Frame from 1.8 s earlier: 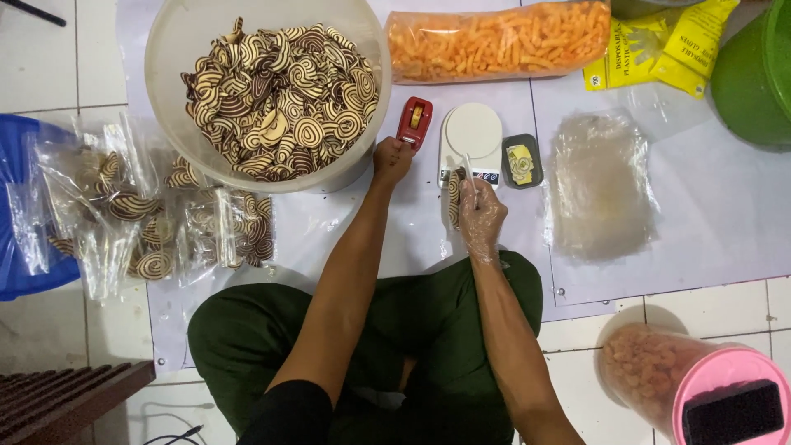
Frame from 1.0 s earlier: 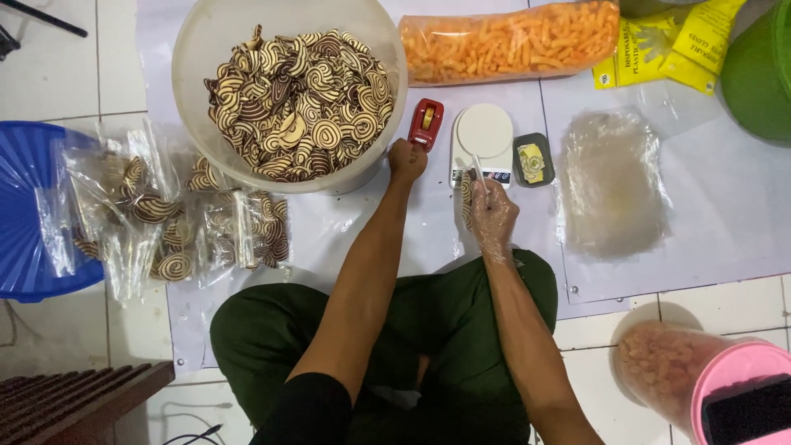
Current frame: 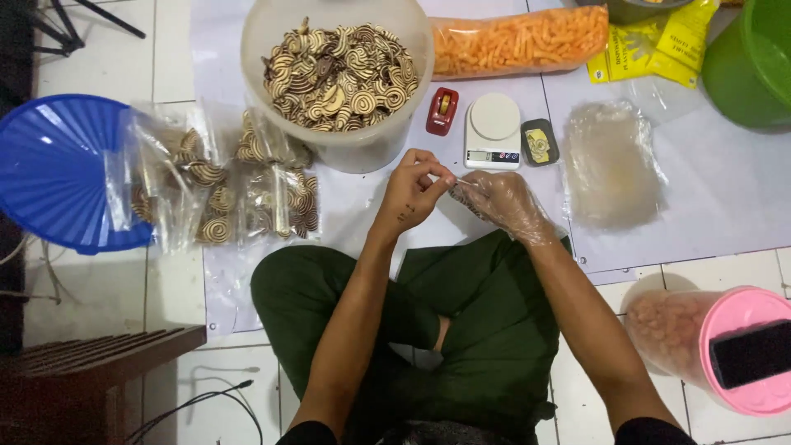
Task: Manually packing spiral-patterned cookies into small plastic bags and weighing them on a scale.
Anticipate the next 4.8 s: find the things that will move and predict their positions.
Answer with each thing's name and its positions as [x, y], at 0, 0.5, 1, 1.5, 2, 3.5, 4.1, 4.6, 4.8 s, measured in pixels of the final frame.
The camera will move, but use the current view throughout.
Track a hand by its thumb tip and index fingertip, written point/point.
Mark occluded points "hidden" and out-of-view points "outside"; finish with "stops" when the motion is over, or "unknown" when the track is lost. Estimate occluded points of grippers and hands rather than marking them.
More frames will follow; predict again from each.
small plastic bag filled with spiral cookies: [465, 194] [439, 210] [440, 220] [453, 230] [453, 230] [441, 245] [400, 251] [246, 207] [223, 185]
left hand: [447, 178]/[450, 181] [421, 198]/[422, 199] [432, 222]/[439, 217] [446, 219]/[443, 204] [442, 219]/[434, 208] [431, 237]/[432, 225] [391, 254]/[390, 245] [221, 227]/[228, 226] [203, 205]/[207, 203]
right hand: [462, 188]/[463, 185] [453, 210]/[449, 203] [460, 206]/[453, 200] [464, 214]/[452, 205] [458, 219]/[449, 208] [442, 245]/[443, 244] [394, 260]/[395, 254] [411, 207]/[416, 164] [483, 197]/[471, 175]

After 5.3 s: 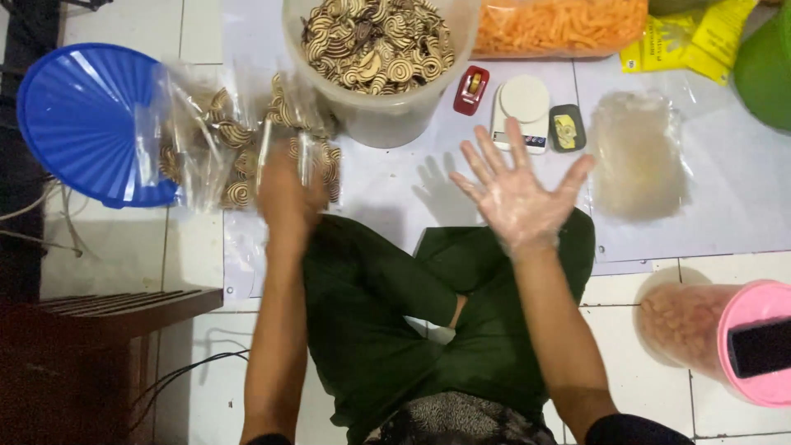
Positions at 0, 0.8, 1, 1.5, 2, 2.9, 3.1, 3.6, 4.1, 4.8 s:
empty clear plastic bag: [692, 95] [692, 95] [692, 95] [692, 95] [688, 126] [660, 96] [599, 106] [567, 177] [571, 192] [505, 219]
left hand: [323, 176]/[298, 155] [554, 263]/[522, 260] [534, 245]/[528, 260] [512, 248]/[500, 233] [471, 212]/[467, 202] [497, 187]/[495, 168] [520, 173]/[502, 117] [515, 172]/[518, 167] [530, 218]/[530, 219] [497, 229]/[508, 215]
right hand: [590, 163]/[509, 118] [641, 181]/[579, 125] [648, 181]/[588, 125] [599, 138]/[593, 132] [660, 152]/[677, 147] [667, 118]/[680, 101] [639, 130]/[629, 115] [589, 205]/[589, 190] [603, 167]/[695, 83] [514, 224]/[512, 211]

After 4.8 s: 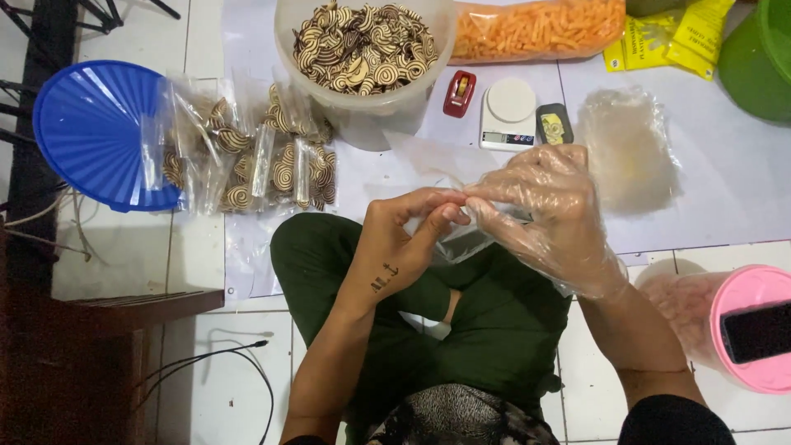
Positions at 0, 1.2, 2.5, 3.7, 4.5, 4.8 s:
empty clear plastic bag: [457, 198] [426, 218] [453, 188] [406, 232] [391, 172] [400, 173]
left hand: [457, 212]/[468, 198] [425, 236]/[431, 220] [461, 220]/[450, 199] [325, 267]/[312, 203] [409, 223]/[411, 198] [410, 231]/[408, 195]
right hand: [474, 207]/[471, 194] [460, 208]/[456, 201] [462, 218]/[467, 210] [447, 235]/[439, 207] [416, 222]/[427, 199] [427, 224]/[426, 208]

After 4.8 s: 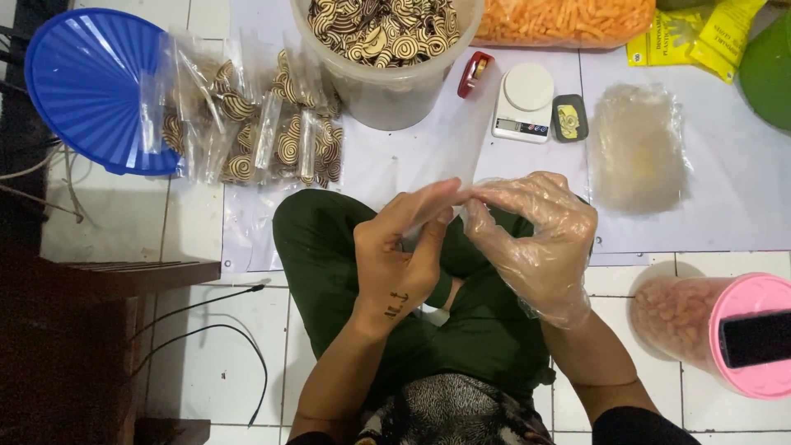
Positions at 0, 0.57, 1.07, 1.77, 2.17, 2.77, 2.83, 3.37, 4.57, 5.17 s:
empty clear plastic bag: [457, 155] [458, 167] [478, 173] [468, 166] [471, 200] [468, 182] [469, 187] [455, 209] [449, 201] [453, 183]
left hand: [448, 219]/[452, 180] [455, 208]/[462, 183] [445, 206]/[450, 185] [465, 223]/[459, 186] [451, 216]/[426, 151] [446, 217]/[449, 176] [450, 219]/[452, 171] [456, 222]/[467, 205] [462, 211]/[470, 211] [462, 218]/[477, 215]
right hand: [467, 213]/[470, 195] [460, 184]/[473, 198] [483, 186]/[487, 187] [546, 170]/[507, 144] [523, 178]/[484, 155] [486, 211]/[510, 199] [464, 213]/[492, 189] [468, 218]/[482, 193] [475, 208]/[483, 203] [487, 200]/[496, 205]

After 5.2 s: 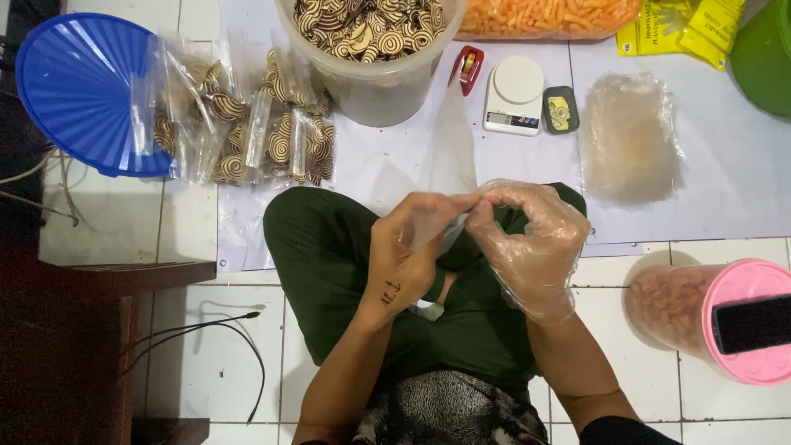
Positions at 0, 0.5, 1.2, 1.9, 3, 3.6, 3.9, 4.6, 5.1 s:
empty clear plastic bag: [442, 179] [436, 169] [443, 178] [454, 176] [479, 247] [486, 234] [474, 255] [460, 246] [417, 168]
left hand: [452, 214]/[467, 210] [423, 206]/[443, 194] [459, 221]/[453, 195] [456, 219]/[450, 197] [447, 215]/[433, 236] [483, 218]/[454, 199] [459, 222]/[466, 219] [433, 242]/[453, 221] [395, 172]/[394, 171]
right hand: [476, 195]/[486, 200] [497, 193]/[506, 198] [456, 204]/[469, 208] [492, 189]/[507, 186] [498, 198]/[479, 205] [470, 229]/[509, 241] [479, 259]/[498, 273] [473, 220]/[485, 194] [443, 154]/[449, 170]

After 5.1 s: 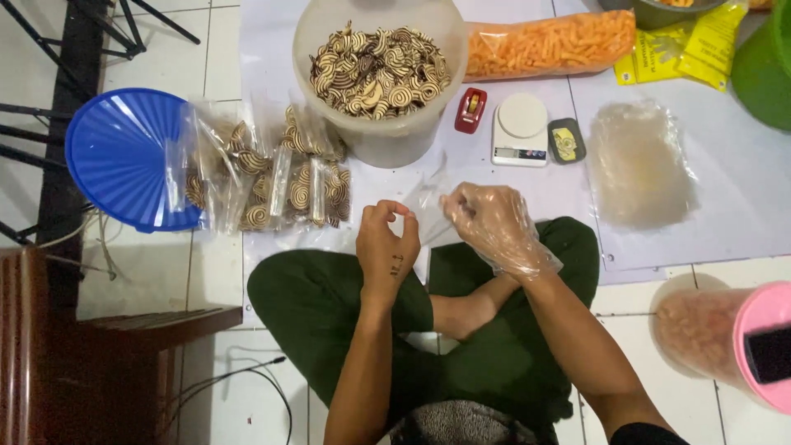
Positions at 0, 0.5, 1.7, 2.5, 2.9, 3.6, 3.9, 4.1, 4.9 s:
empty clear plastic bag: [426, 213] [401, 209] [392, 195] [396, 207] [392, 201] [394, 201] [395, 197] [388, 197] [385, 200]
pinch of spiral cookies: hidden hidden hidden hidden hidden hidden hidden [430, 49] [416, 57]
left hand: [406, 217]/[405, 216] [394, 214]/[388, 215] [386, 201]/[375, 186] [388, 215]/[383, 199] [382, 211]/[375, 192] [384, 212]/[376, 194] [384, 207]/[376, 187] [379, 206]/[369, 186] [373, 211]/[362, 189]
right hand: [450, 199]/[456, 213] [419, 100]/[414, 91] [410, 159]/[409, 161] [418, 48]/[397, 35] [407, 61]/[404, 55] [434, 74]/[430, 62] [439, 58]/[432, 64] [438, 42]/[429, 44] [422, 57]/[416, 54]

